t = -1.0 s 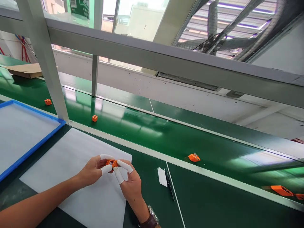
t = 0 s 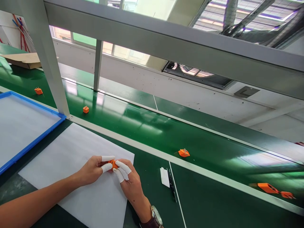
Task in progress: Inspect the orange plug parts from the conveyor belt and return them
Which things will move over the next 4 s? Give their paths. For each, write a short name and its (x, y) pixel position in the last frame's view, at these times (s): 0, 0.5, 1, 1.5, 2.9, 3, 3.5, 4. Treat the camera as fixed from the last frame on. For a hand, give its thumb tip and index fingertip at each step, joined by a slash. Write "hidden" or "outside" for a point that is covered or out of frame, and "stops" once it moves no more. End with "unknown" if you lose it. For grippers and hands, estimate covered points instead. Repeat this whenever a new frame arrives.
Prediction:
orange plug adapter: (113, 165) (114, 165) (115, 166) (114, 166) (115, 164) (115, 164) (112, 157) (108, 154)
left hand: (114, 165)/(120, 159) (115, 166)/(120, 160) (114, 169)/(121, 159) (112, 169)/(119, 159) (113, 166)/(117, 157) (113, 167)/(117, 158) (110, 154)/(117, 155) (107, 153)/(113, 151)
right hand: (118, 169)/(116, 162) (116, 170)/(115, 161) (116, 169)/(114, 159) (115, 171)/(116, 157) (118, 168)/(118, 156) (117, 169)/(117, 156) (123, 161)/(118, 155) (123, 161)/(118, 155)

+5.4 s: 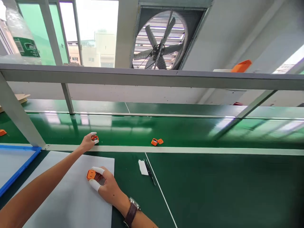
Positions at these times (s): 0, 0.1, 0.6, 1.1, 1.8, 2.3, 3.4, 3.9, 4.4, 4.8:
orange plug adapter: (91, 175) (93, 174) (94, 173) (92, 172) (85, 176) (86, 174) (87, 177) (85, 170) (88, 134) (78, 134)
orange plug adapter: (95, 137) (103, 139) (127, 166) stops
left hand: (101, 142)/(99, 133) (109, 144)/(108, 135) (121, 153)/(123, 146) (92, 179)/(95, 164) (89, 181)/(96, 168) (88, 175)/(93, 170) (89, 183)/(96, 172) (89, 175)/(91, 164) (91, 136)/(89, 133) (98, 145)/(97, 135)
right hand: (93, 181)/(92, 169) (93, 181)/(92, 169) (93, 181)/(93, 168) (93, 176)/(94, 166) (97, 176)/(95, 170) (97, 179)/(93, 172) (93, 179)/(94, 168) (99, 173)/(96, 167) (101, 175)/(96, 169) (100, 176)/(96, 170)

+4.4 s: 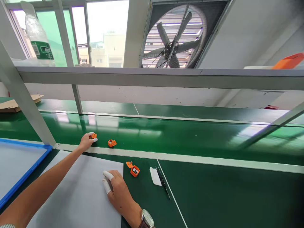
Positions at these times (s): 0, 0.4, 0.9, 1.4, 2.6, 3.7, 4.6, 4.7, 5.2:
orange plug adapter: (94, 136) (35, 131) stops
orange plug adapter: (111, 143) (111, 143) (102, 169) (90, 189) (85, 179) (90, 180) stops
left hand: (97, 138)/(95, 135) (104, 147)/(103, 137) (106, 169)/(106, 160) (100, 192)/(106, 188) (96, 184)/(102, 175) (97, 181)/(101, 176) (98, 185)/(104, 176) (98, 185)/(105, 176) (100, 188)/(101, 174)
right hand: (107, 180)/(102, 173) (106, 181)/(102, 174) (109, 175)/(111, 163) (104, 181)/(101, 176) (102, 186)/(96, 178) (109, 175)/(105, 170) (102, 185)/(101, 175) (102, 184)/(101, 174) (102, 180)/(102, 172)

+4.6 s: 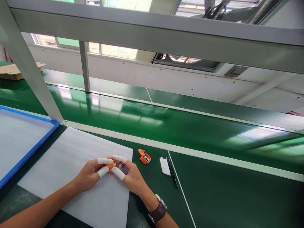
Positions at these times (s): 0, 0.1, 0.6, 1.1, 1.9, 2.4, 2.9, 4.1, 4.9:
orange plug adapter: (110, 167) (112, 166) (112, 169) (110, 160) (116, 167) (113, 165) (111, 164) (112, 161) (113, 119)
left hand: (110, 168)/(116, 160) (110, 168)/(117, 161) (111, 171)/(113, 157) (104, 157)/(107, 150) (102, 172)/(113, 159) (106, 171)/(113, 162) (108, 169)/(110, 168) (106, 160)/(106, 154) (111, 118)/(109, 115)
right hand: (113, 168)/(112, 157) (114, 167)/(112, 157) (115, 164)/(113, 155) (118, 160)/(112, 155) (113, 168)/(111, 157) (112, 170)/(111, 158) (114, 167)/(113, 155) (113, 165)/(111, 155) (114, 170)/(109, 160)

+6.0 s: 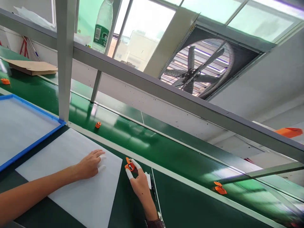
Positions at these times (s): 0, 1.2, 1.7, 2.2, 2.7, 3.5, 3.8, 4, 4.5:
orange plug adapter: (130, 167) (106, 172) (103, 169) (102, 167) (104, 166) (103, 172) (102, 170) (101, 170) (101, 165)
left hand: (104, 165)/(106, 161) (105, 174)/(110, 164) (101, 171)/(109, 166) (103, 164)/(106, 163) (106, 163)/(110, 160) (104, 169)/(110, 161) (103, 169)/(109, 162) (103, 168)/(107, 162) (104, 160)/(106, 157)
right hand: (129, 169)/(131, 159) (114, 167)/(114, 161) (111, 170)/(109, 159) (107, 170)/(107, 163) (109, 169)/(109, 161) (109, 168)/(108, 158) (109, 168)/(109, 157) (109, 169)/(109, 156) (107, 169)/(105, 159)

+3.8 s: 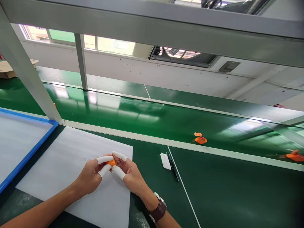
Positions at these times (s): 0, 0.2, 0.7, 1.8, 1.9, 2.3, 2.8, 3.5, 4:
orange plug adapter: (111, 163) (109, 163) (109, 157) (105, 121) (106, 117) (101, 116) stops
left hand: (109, 168)/(114, 156) (109, 165)/(113, 157) (108, 156)/(110, 152) (114, 125)/(110, 119) (114, 119)/(111, 116) (110, 124)/(107, 114) (113, 144)/(119, 141) (110, 146)/(118, 147) (140, 134)/(139, 131)
right hand: (114, 167)/(112, 152) (114, 169)/(112, 152) (114, 165)/(109, 154) (115, 167)/(112, 158) (115, 167)/(112, 158) (115, 166)/(112, 158) (122, 157)/(116, 153) (121, 159)/(117, 157) (120, 159)/(117, 157)

